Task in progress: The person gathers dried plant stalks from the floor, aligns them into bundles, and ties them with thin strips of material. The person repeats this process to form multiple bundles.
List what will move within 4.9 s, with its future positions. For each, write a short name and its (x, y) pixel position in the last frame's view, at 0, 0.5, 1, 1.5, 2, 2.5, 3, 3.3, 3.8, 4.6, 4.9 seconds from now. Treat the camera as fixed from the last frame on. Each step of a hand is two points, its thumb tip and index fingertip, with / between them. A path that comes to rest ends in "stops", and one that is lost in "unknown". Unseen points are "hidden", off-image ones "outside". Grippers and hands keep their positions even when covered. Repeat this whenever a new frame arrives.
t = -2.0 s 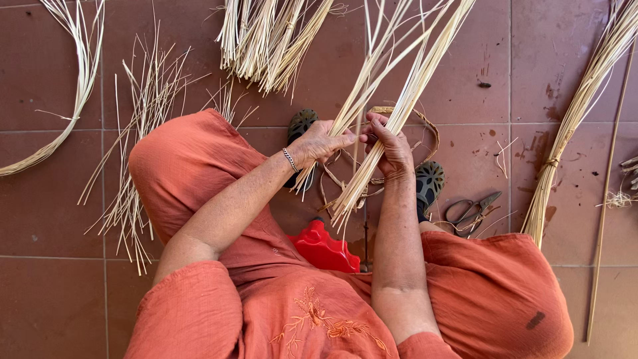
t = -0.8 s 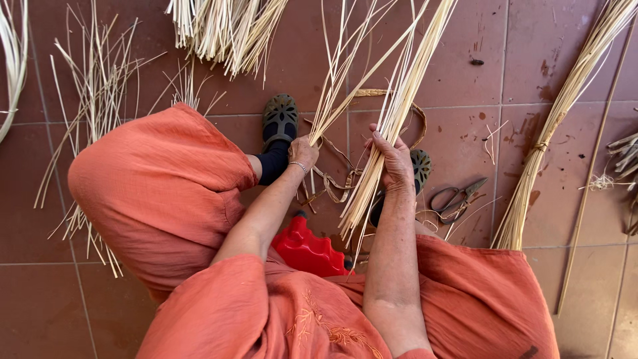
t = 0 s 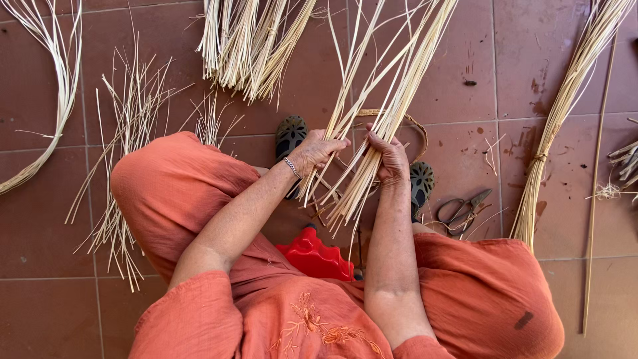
loose bundle of long pale stalks: (387, 105) (385, 102) (384, 99) (377, 95) (369, 90) (365, 85) (363, 84) (362, 89) (361, 95) (377, 99) (376, 91)
thin curly fibre strand: hidden hidden hidden hidden hidden hidden hidden (416, 107) (453, 113) (286, 205) (265, 210)
left hand: (348, 143)/(343, 146) (350, 147)/(346, 148) (328, 112)/(327, 116) (351, 149)/(345, 143) (343, 155)/(339, 157) (330, 151)/(325, 153) (328, 150)/(324, 153) (334, 153)/(323, 155) (338, 146)/(331, 152) (345, 149)/(351, 146) (337, 163)/(349, 145)
right hand: (371, 134)/(371, 126) (367, 133)/(368, 126) (366, 133)/(367, 128) (355, 124)/(356, 117) (348, 115)/(347, 114) (369, 101)/(365, 100) (403, 112)/(394, 106) (423, 116)/(428, 115) (457, 127)/(463, 123) (293, 151)/(292, 143) (262, 172)/(260, 167)

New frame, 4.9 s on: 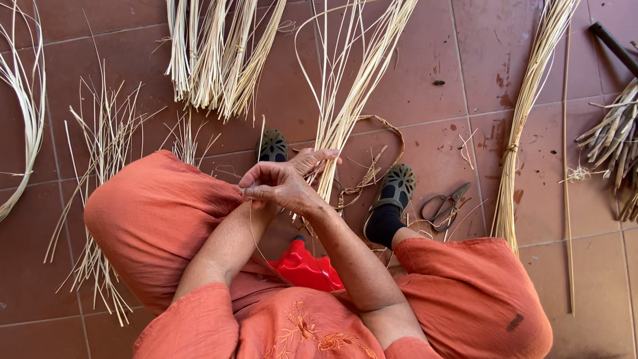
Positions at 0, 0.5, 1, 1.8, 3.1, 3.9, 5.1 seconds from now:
loose bundle of long pale stalks: (351, 100) (349, 70) (363, 45) (354, 98) (355, 103) (355, 100) (348, 106)
thin curly fibre strand: (253, 229) (254, 252) (462, 143) stops
left hand: (320, 174)/(331, 154) (325, 149)/(323, 152) (329, 142)/(325, 143) (333, 129)/(333, 150) (317, 99)/(318, 105) (322, 112)/(322, 121) (331, 143)/(326, 145)
right hand: (247, 191)/(244, 186) (243, 225)/(238, 225) (465, 153)/(508, 152) (329, 157)/(329, 149) (349, 173)/(349, 176) (346, 157)/(340, 163) (338, 157)/(334, 156)

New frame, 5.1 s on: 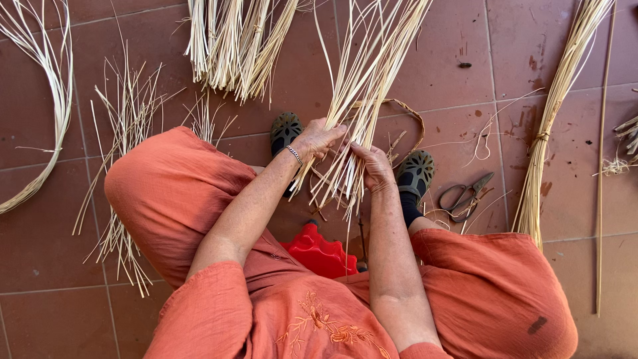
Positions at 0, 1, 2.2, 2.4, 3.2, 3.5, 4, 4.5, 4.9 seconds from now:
left hand: (347, 128)/(341, 130) (346, 145)/(337, 138) (346, 142)/(341, 137) (350, 142)/(346, 141) (351, 132)/(348, 130) (344, 132)/(341, 134) (352, 137)/(349, 133) (342, 145)/(340, 138) (348, 148)/(349, 141)
right hand: (353, 143)/(349, 141) (352, 143)/(357, 137) (354, 139)/(354, 133) (352, 139)/(352, 134) (348, 144)/(349, 138) (354, 135)/(357, 133) (358, 131)/(357, 131) (363, 128)/(365, 126) (362, 125)/(359, 128)

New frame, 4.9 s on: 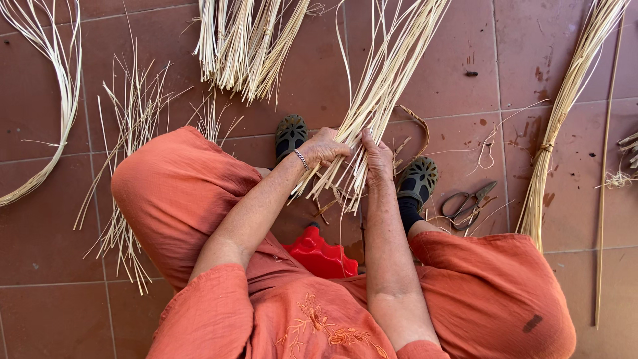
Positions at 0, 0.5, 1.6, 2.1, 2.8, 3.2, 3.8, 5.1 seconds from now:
left hand: (352, 153)/(353, 146) (358, 155)/(353, 151) (363, 152)/(362, 146) (357, 147)/(356, 145) (353, 148)/(355, 149) (354, 146)/(355, 146) (357, 141)/(355, 140) (381, 135)/(380, 138)
right hand: (367, 130)/(363, 132) (365, 129)/(364, 128) (380, 121)/(363, 118) (368, 129)/(366, 129) (371, 129)/(372, 130) (362, 129)/(367, 130) (382, 126)/(363, 122) (413, 150)/(384, 164)

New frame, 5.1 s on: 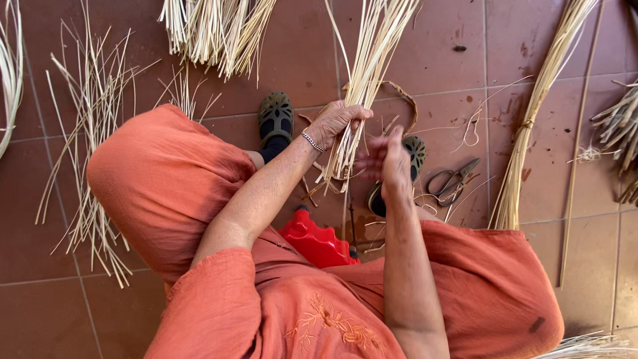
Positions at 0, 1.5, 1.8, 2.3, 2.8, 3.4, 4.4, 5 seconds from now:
loose bundle of long pale stalks: (367, 70) (378, 58) (365, 46) (380, 41) (369, 48) (373, 36) outside (361, 1)
left hand: (368, 113)/(367, 116) (373, 114)/(373, 113) (364, 101)/(363, 102) (367, 115)/(367, 116) (364, 107)/(363, 109) (357, 109)/(354, 108) (302, 74)/(308, 54) (272, 115)/(285, 110)
right hand: (401, 129)/(371, 143) (361, 168)/(361, 169) (345, 205)/(338, 203) (348, 164)/(359, 156) (341, 186)/(345, 181) (388, 151)/(378, 125) outside outside

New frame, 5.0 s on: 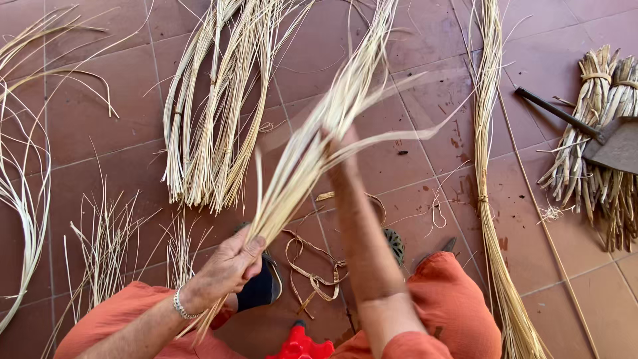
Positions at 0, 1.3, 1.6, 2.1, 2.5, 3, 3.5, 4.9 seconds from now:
loose bundle of long pale stalks: (319, 140) (281, 180) (290, 177) (293, 186) (293, 185) (298, 180) (300, 182) (316, 196)
single long pale stalk: hidden hidden hidden hidden hidden hidden (329, 193) (417, 198)
left hand: (260, 242)/(272, 233) (212, 322)/(214, 273) (200, 313)/(203, 274) (206, 329)/(211, 286) (209, 332)/(215, 286) (198, 321)/(199, 279) (171, 339)/(188, 290) (226, 352)/(228, 324)
right hand: (323, 126)/(325, 116) (316, 182)/(279, 175) (316, 179)/(283, 174) (335, 172)/(294, 172) (324, 178)/(297, 165) (325, 172)/(314, 179) (347, 139)/(334, 145) outside/(518, 1)

